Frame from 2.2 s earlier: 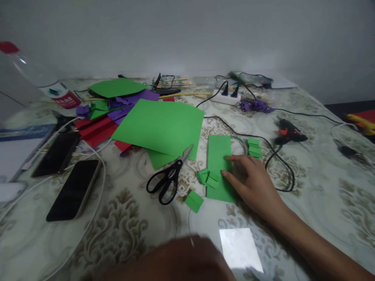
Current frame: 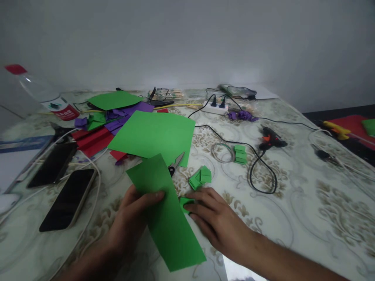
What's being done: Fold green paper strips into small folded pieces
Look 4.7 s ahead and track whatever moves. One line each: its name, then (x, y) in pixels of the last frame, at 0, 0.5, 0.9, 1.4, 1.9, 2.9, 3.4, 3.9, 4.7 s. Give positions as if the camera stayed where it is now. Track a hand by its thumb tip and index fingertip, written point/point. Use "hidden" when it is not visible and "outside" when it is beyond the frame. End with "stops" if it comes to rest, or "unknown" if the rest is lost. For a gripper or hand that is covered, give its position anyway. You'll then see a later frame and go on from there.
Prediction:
long green paper strip: (166, 212) (166, 210) (168, 210) (183, 214) (192, 208) (195, 223) (194, 224) (194, 218) (199, 225)
small folded green paper piece: (186, 205) (243, 147) (241, 151) (242, 157) stops
left hand: (165, 192)/(161, 186) (167, 194)/(163, 185) (169, 194)/(165, 184) (185, 196)/(182, 192) (185, 200)/(184, 199) (198, 218)/(201, 210) (189, 202)/(204, 210) (194, 208)/(205, 212) (200, 211)/(218, 210)
right hand: (194, 215)/(181, 211) (248, 150)/(244, 150) (249, 158)/(244, 149) (200, 197)/(198, 193) (194, 200)/(201, 208) (185, 225)/(193, 226) (189, 226)/(192, 220) (198, 202)/(205, 206) (188, 229)/(189, 227)

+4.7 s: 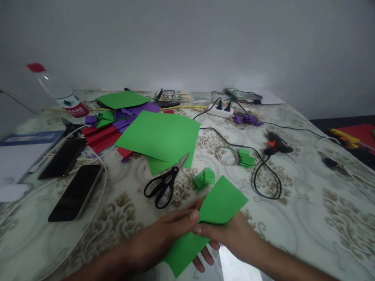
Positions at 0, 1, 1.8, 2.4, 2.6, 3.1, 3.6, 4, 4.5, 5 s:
long green paper strip: (202, 225) (203, 226) (203, 225) (203, 226) (202, 225) (193, 219) (194, 242) (193, 245) (185, 247) (183, 250)
left hand: (205, 210)/(222, 211) (195, 200)/(210, 257) (208, 227)/(209, 234) (200, 211)/(204, 249) (203, 216)/(204, 240) (203, 219)/(192, 225) (205, 219)/(198, 229) (202, 213)/(197, 225) (200, 213)/(187, 223) (202, 219)/(192, 232)
right hand: (192, 228)/(192, 227) (199, 214)/(205, 208) (201, 216)/(202, 199) (204, 210)/(206, 214) (204, 207)/(204, 211) (221, 179)/(214, 190) (198, 212)/(203, 197) (200, 218)/(199, 204) (203, 226)/(204, 210) (201, 231)/(203, 217)

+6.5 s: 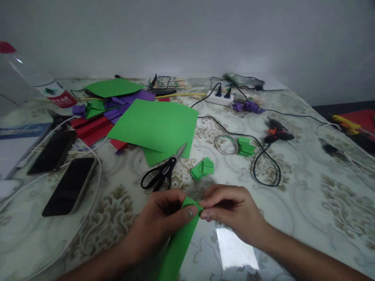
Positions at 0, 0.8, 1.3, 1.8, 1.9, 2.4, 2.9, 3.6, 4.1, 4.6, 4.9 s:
long green paper strip: (180, 239) (179, 239) (178, 239) (180, 239) (182, 239) (181, 239) (181, 233) (191, 173) (203, 241) (208, 242) (210, 244)
left hand: (200, 209)/(184, 222) (200, 207)/(185, 220) (199, 206)/(187, 220) (196, 203)/(188, 221) (191, 195)/(180, 220) (191, 196)/(187, 209) (194, 198)/(190, 211) (174, 182)/(168, 193) (194, 201)/(187, 211) (200, 212)/(193, 226) (203, 213)/(196, 229)
right hand: (198, 217)/(203, 209) (199, 218)/(203, 209) (199, 215)/(200, 203) (196, 214)/(204, 220) (196, 212)/(204, 221) (196, 208)/(204, 218) (200, 196)/(206, 202) (226, 159)/(227, 168) (198, 214)/(200, 209) (195, 203)/(205, 211) (195, 203)/(201, 210)

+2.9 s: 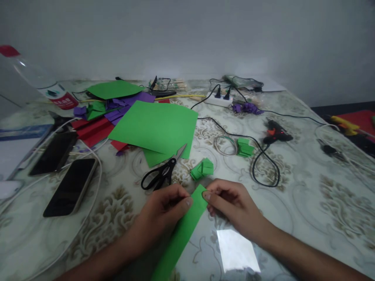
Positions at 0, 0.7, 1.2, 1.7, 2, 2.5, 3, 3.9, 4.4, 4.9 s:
long green paper strip: (181, 233) (190, 174) (202, 240) (207, 242) (209, 244) (213, 244) (214, 244) stops
left hand: (194, 198)/(190, 212) (174, 182)/(168, 193) (194, 201)/(187, 211) (200, 212)/(192, 227) (202, 213)/(196, 229) (194, 209)/(196, 200) (194, 213)/(195, 205) (194, 216)/(196, 205) stops
right hand: (199, 196)/(206, 203) (225, 159)/(226, 169) (197, 214)/(199, 209) (195, 203)/(205, 211) (195, 204)/(200, 211) (196, 202)/(201, 211) (196, 209)/(200, 214) (196, 210)/(202, 216) (195, 213)/(203, 218) (195, 216)/(203, 219)

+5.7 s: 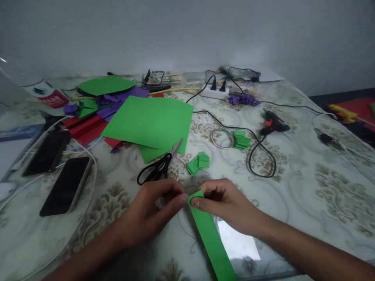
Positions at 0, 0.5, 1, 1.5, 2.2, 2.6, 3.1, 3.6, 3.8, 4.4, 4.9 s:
long green paper strip: (210, 236) (206, 235) (207, 233) (206, 237) (186, 200) (167, 184) (172, 194) (194, 196) (192, 200) (190, 201) (197, 214)
left hand: (187, 195)/(184, 204) (183, 195)/(178, 207) (181, 192)/(177, 205) (185, 191)/(184, 199) (186, 185)/(178, 199) (163, 168)/(158, 179) (170, 173)/(163, 187) (189, 196)/(187, 196) (187, 188)/(182, 199) (177, 177)/(168, 196) (185, 185)/(175, 208)
right hand: (189, 205)/(203, 210) (190, 201)/(195, 206) (189, 204)/(197, 211) (185, 209)/(199, 219) (188, 200)/(194, 211) (189, 194)/(194, 211) (188, 200)/(186, 198) (192, 195)/(193, 199) (196, 181)/(183, 210) (190, 199)/(182, 217) (185, 214)/(185, 223)

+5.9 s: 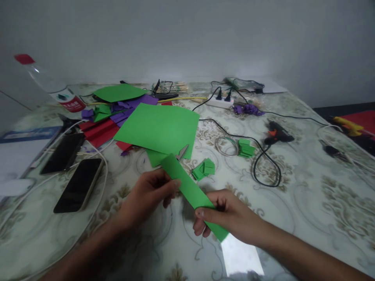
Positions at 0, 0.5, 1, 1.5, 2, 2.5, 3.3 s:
long green paper strip: (193, 194) (185, 184) (175, 172) (186, 185) (188, 191) (213, 230) (181, 184)
left hand: (181, 182)/(172, 195) (193, 195)/(185, 207) (182, 184)/(175, 197) (197, 202)/(192, 214) (169, 167)/(163, 179) (200, 200)/(190, 212) (161, 164)/(154, 175)
right hand: (195, 213)/(197, 225) (195, 209)/(194, 219) (207, 209)/(199, 205) (195, 214)/(195, 222) (195, 225)/(198, 227) (195, 223)/(186, 226) (194, 232)/(197, 232)

